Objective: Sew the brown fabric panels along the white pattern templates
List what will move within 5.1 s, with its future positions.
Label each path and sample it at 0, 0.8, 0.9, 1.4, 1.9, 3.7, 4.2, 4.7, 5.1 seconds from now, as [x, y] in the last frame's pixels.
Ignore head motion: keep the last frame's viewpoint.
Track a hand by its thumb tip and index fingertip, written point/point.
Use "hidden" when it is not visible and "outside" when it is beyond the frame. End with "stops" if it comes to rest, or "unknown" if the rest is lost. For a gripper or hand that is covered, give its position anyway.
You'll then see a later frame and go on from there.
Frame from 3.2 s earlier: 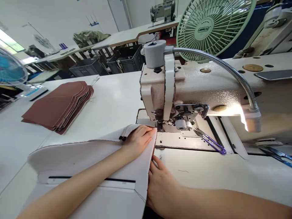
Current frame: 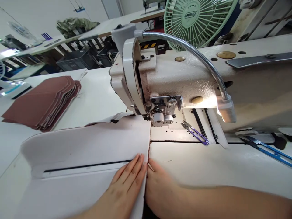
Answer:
brown fabric panel with white backing: [87, 167] [92, 151] [92, 150] [89, 139] [83, 131] [82, 127] [88, 128] [96, 122] [96, 122]
left hand: [131, 202]/[147, 166] [122, 180]/[148, 152] [125, 174]/[148, 148] [130, 158]/[149, 144] [133, 145]/[148, 135] unknown
right hand: [137, 191]/[133, 184] [141, 190]/[137, 178] [144, 183]/[139, 175] [149, 185]/[142, 162] [152, 166]/[146, 149] [152, 141]/[147, 136] [150, 137]/[147, 138] [156, 133]/[150, 131] [157, 131]/[150, 127]

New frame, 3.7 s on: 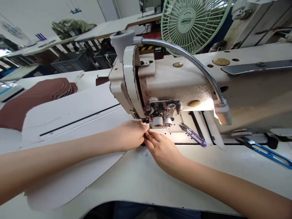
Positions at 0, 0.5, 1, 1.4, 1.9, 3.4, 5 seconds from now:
brown fabric panel with white backing: [80, 131] [86, 132] [94, 126] [94, 125] [96, 124] outside [81, 173]
right hand: [151, 144]/[146, 139] [149, 140]/[146, 141] [155, 136]/[149, 134] [156, 133]/[149, 129] [153, 134]/[147, 128] [139, 154]/[125, 152] [187, 123]/[188, 121]

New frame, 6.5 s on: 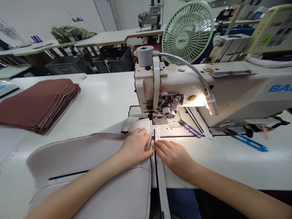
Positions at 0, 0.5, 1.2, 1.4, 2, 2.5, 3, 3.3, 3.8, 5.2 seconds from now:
brown fabric panel with white backing: [91, 173] [100, 161] [102, 159] [101, 159] [99, 165] [99, 163] [102, 158] [105, 152] [109, 144] [103, 126]
narrow white strip with black edge: [161, 176] [150, 171] [152, 171] [152, 173] [153, 173] [153, 173] [156, 174] [153, 171] [150, 163] [150, 153]
left hand: [149, 146]/[145, 147] [140, 139]/[138, 139] [145, 133]/[151, 129] [146, 133]/[152, 131] [147, 129]/[152, 129] [147, 130]/[152, 129] [152, 149]/[154, 132] [145, 183]/[157, 144] [151, 162]/[155, 136] [143, 150]/[153, 136]
right hand: [161, 147]/[155, 147] [151, 146]/[145, 140] [152, 146]/[148, 143] [153, 145]/[149, 144] [153, 142]/[149, 140] [152, 146]/[149, 141] [152, 154]/[150, 147] [153, 158]/[149, 152] [150, 173]/[147, 164] [152, 155]/[147, 144]

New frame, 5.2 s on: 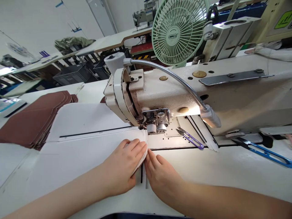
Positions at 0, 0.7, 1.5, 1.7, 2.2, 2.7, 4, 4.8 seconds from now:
brown fabric panel with white backing: [89, 145] [86, 136] [86, 145] [87, 143] [91, 144] [93, 142] [94, 133] [79, 173]
narrow white strip with black edge: [145, 170] [144, 153] hidden hidden hidden hidden hidden hidden
left hand: [134, 170]/[147, 151] [135, 148]/[139, 149] [137, 142]/[141, 141] [137, 143]/[143, 145] [141, 140]/[145, 143] [140, 138]/[145, 138] [110, 147]/[110, 136] outside/[61, 196]
right hand: [148, 173]/[142, 159] [147, 167]/[142, 154] [148, 152]/[147, 154] [148, 148]/[145, 148] [150, 145]/[148, 145] [151, 141]/[148, 140] [152, 142]/[146, 140] [131, 152]/[133, 155]

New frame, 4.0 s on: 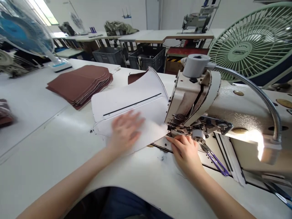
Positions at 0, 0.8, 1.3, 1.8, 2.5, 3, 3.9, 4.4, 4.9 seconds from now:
brown fabric panel with white backing: [130, 113] [109, 140] [80, 133] [107, 184] [119, 178] outside outside outside outside
left hand: [138, 130]/[142, 122] [76, 164]/[88, 151] unknown
right hand: [175, 143]/[167, 139] [156, 144]/[154, 146] [131, 154]/[138, 156] [149, 161]/[140, 168] outside outside/[117, 208] outside outside outside

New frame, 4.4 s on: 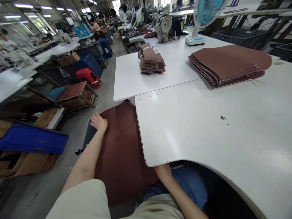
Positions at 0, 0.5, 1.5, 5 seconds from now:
brown fabric panel with white backing: [121, 152] [112, 161] [112, 158] hidden
left hand: [106, 118]/[98, 112] [128, 130]/[125, 125] [116, 133]/[114, 127] unknown
right hand: [153, 162]/[150, 159] [138, 174]/[133, 166] [143, 184]/[137, 178] unknown

